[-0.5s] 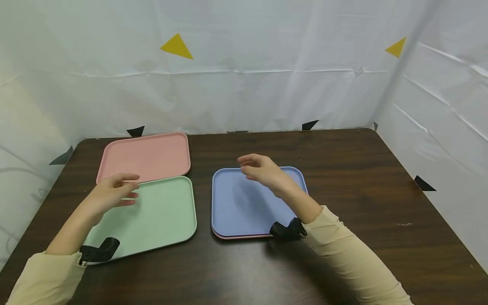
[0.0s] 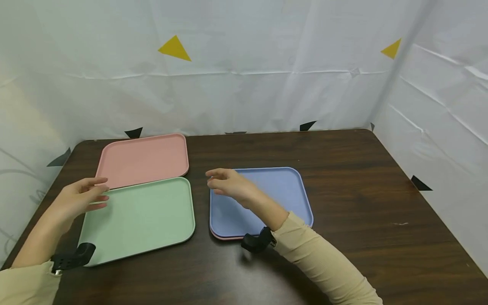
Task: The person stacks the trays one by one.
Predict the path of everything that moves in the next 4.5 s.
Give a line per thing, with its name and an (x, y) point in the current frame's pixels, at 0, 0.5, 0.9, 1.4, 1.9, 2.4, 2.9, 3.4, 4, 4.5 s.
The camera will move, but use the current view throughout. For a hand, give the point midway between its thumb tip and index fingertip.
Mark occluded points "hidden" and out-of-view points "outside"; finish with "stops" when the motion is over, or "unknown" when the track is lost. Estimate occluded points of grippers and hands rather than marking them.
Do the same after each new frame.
light green tray: (137, 219) (137, 219) (137, 219) (137, 219) (138, 219) (137, 220) (133, 219) (137, 212) (161, 204) (187, 197)
left hand: (116, 181) (95, 192) (88, 201) (97, 205) (98, 208) (98, 207) (93, 204) (96, 200) (118, 192) (141, 185)
right hand: (211, 178) (194, 193) (188, 198) (189, 196) (190, 198) (188, 204) (187, 204) (192, 195) (218, 184) (239, 179)

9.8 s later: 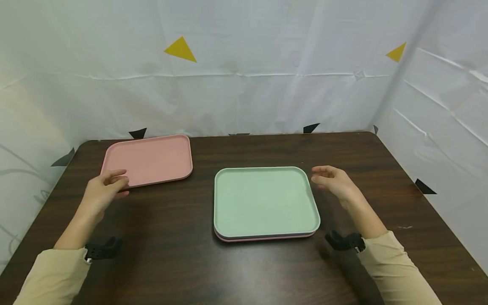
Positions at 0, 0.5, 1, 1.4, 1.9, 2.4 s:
left hand: (135, 173) (113, 172) (106, 176) (102, 178) (105, 180) (108, 180)
right hand: (310, 173) (300, 167) (279, 160) (255, 160) (222, 165) (202, 172)

